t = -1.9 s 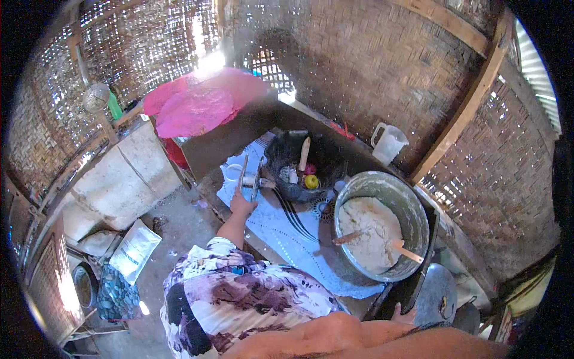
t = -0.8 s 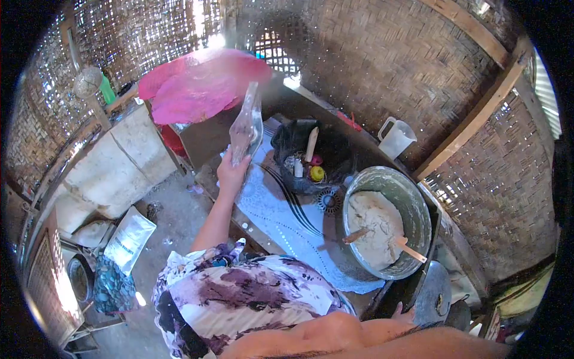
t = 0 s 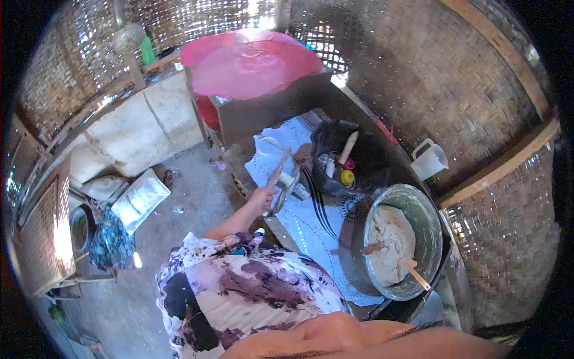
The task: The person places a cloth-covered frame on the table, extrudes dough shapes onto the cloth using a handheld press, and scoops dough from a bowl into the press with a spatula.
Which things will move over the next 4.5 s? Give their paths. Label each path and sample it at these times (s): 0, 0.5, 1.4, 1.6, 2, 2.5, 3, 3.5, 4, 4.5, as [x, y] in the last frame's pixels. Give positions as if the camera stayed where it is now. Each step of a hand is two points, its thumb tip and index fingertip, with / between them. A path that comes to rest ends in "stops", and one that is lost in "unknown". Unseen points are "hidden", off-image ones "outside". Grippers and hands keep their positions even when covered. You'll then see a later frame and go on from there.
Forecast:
left hand: [277, 190]/[273, 191] [248, 173]/[244, 171] [189, 245]/[188, 242] [192, 246]/[190, 242] [182, 261]/[182, 255] [153, 299]/[148, 298] [143, 260]/[142, 255] [142, 254]/[142, 248] [169, 260]/[168, 255] [168, 247]/[170, 243]
right hand: [397, 323]/[405, 331] [397, 322]/[410, 329] [396, 324]/[402, 332] [397, 328]/[402, 333] [398, 326]/[404, 332] [400, 330]/[407, 335] [285, 271]/[286, 272] [294, 274]/[295, 277] [305, 267]/[308, 268] [272, 302]/[277, 301]

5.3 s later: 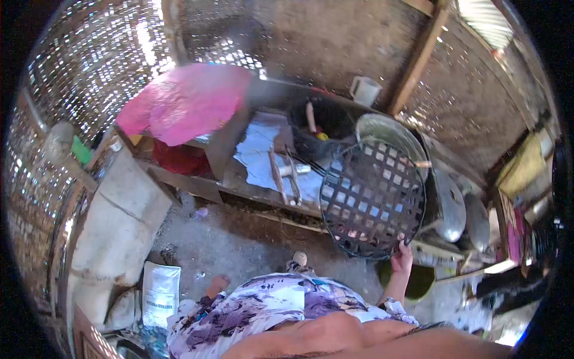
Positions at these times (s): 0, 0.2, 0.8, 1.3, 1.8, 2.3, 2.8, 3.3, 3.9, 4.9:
round dark lattice frame: [372, 199] [342, 141] [331, 116] [309, 116] stops
round purplish-pink cloth: [180, 159] [180, 159] [180, 159] [180, 159] [176, 155] [180, 161] [142, 158] [152, 158] [276, 76] [315, 112]
left hand: [228, 279]/[226, 278] [229, 290]/[227, 290] [251, 274]/[247, 276] [196, 184]/[192, 183] [196, 140]/[198, 137] [165, 172]/[168, 168] [129, 175]/[132, 165] [134, 160]/[138, 142] [226, 79]/[241, 71] [269, 105]/[264, 100]
right hand: [402, 241]/[401, 235] [375, 178]/[372, 174] [362, 138]/[352, 141] [354, 176]/[352, 181] [351, 198]/[350, 201] [326, 202]/[325, 204] [262, 162]/[263, 160] [222, 155]/[215, 157] [338, 99]/[349, 89] [345, 127]/[354, 118]

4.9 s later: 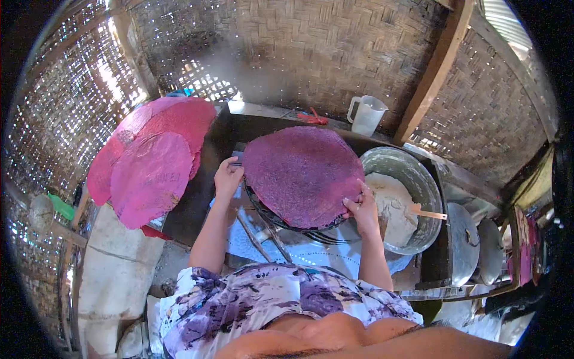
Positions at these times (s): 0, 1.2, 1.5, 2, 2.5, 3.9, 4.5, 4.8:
wooden-handled dough press: [262, 235] [268, 232] [266, 228] [256, 228] [262, 220] [317, 193] [306, 190] [315, 196]
left hand: [242, 168]/[236, 158] [262, 231]/[260, 230] [261, 226]/[259, 228] [252, 221]/[252, 224] [185, 181]/[193, 166] [254, 138]/[276, 143] [244, 137]/[261, 145] [251, 142]/[268, 154]
right hand: [345, 201]/[357, 181] [282, 261]/[284, 243] [276, 259]/[279, 232] [272, 255]/[278, 221] [301, 244]/[276, 236] [354, 189]/[341, 207] [345, 190]/[340, 210] [352, 200]/[347, 221]

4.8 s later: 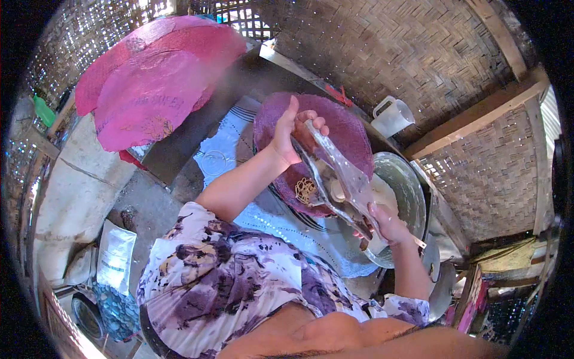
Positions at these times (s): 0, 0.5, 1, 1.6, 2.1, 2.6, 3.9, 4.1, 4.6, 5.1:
wooden-handled dough press: [342, 183] [340, 177] [378, 172] [196, 163] [201, 157] [204, 157] [348, 181] [343, 177] [330, 177] [336, 175]
coil of dough strands: [305, 190] [305, 190] [305, 190] [305, 190] [305, 189] [335, 189] hidden hidden hidden hidden
left hand: [292, 95]/[307, 117] [291, 91]/[305, 114] [327, 135]/[348, 127] [235, 143]/[234, 134] [237, 144]/[234, 136] [248, 151]/[244, 142] [299, 85]/[339, 96] [292, 92]/[316, 108] [277, 93]/[290, 117] [286, 88]/[295, 114]
right hand: [372, 201]/[355, 217] [368, 198]/[354, 209] [405, 216]/[378, 200] [352, 192]/[353, 184] [313, 201]/[321, 189] [350, 191]/[353, 185] [380, 194]/[351, 203] [372, 190]/[351, 207] [361, 192]/[344, 209] [366, 189]/[353, 205]

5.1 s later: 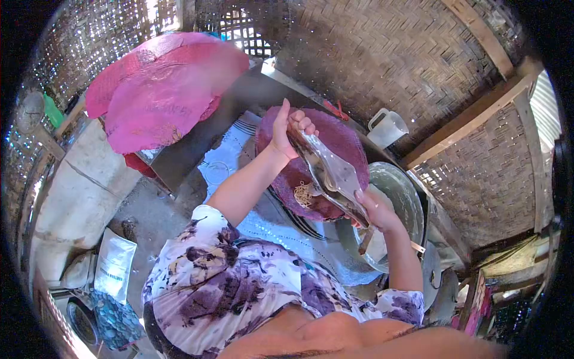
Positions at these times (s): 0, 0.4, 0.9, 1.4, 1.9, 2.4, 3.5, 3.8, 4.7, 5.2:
wooden-handled dough press: [330, 178] [334, 185] [323, 174] [349, 166] [289, 159] [228, 160] [329, 164] [306, 153] [303, 158] [306, 152]
left hand: [283, 100]/[291, 122] [286, 109]/[294, 131] [277, 90]/[294, 111] [279, 81]/[329, 91] [297, 170]/[299, 149] [269, 168]/[266, 153] [274, 76]/[306, 81] [251, 80]/[280, 79] [249, 88]/[273, 91] [252, 84]/[274, 87]
right hand: [359, 190]/[348, 207] [362, 199]/[352, 217] [349, 196]/[338, 208] [381, 199]/[356, 203] [354, 185]/[326, 177] [330, 192]/[328, 186] [358, 175]/[338, 194] [335, 160]/[322, 183] [331, 167]/[323, 187] [330, 160]/[324, 178]

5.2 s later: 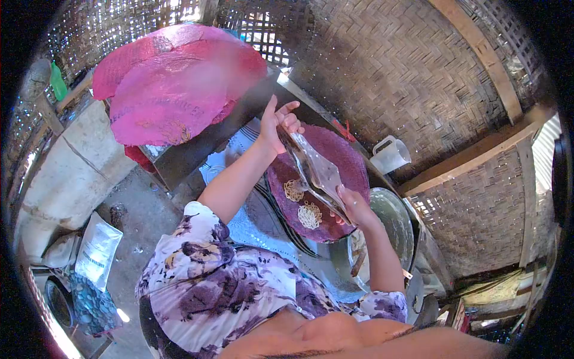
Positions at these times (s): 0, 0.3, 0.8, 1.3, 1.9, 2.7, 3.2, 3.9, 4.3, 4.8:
wooden-handled dough press: [317, 175] [319, 183] [322, 158] [308, 154] [308, 150] [315, 143] [338, 165] [329, 168] [335, 172] [342, 163]
left hand: [273, 96]/[296, 104] [277, 104]/[302, 113] [276, 76]/[305, 79] [261, 85]/[286, 86] [261, 82]/[284, 83] [267, 62]/[299, 61] [304, 89]/[329, 95] [291, 95]/[312, 103] [297, 101]/[317, 110] [310, 76]/[339, 85]
right hand: [340, 186]/[330, 201] [344, 196]/[334, 212] [347, 168]/[331, 186] [331, 161]/[321, 180] [329, 158]/[323, 177] [336, 161]/[324, 173] [357, 178]/[345, 193] [347, 179]/[340, 195] [352, 185]/[347, 200] [358, 181]/[346, 189]

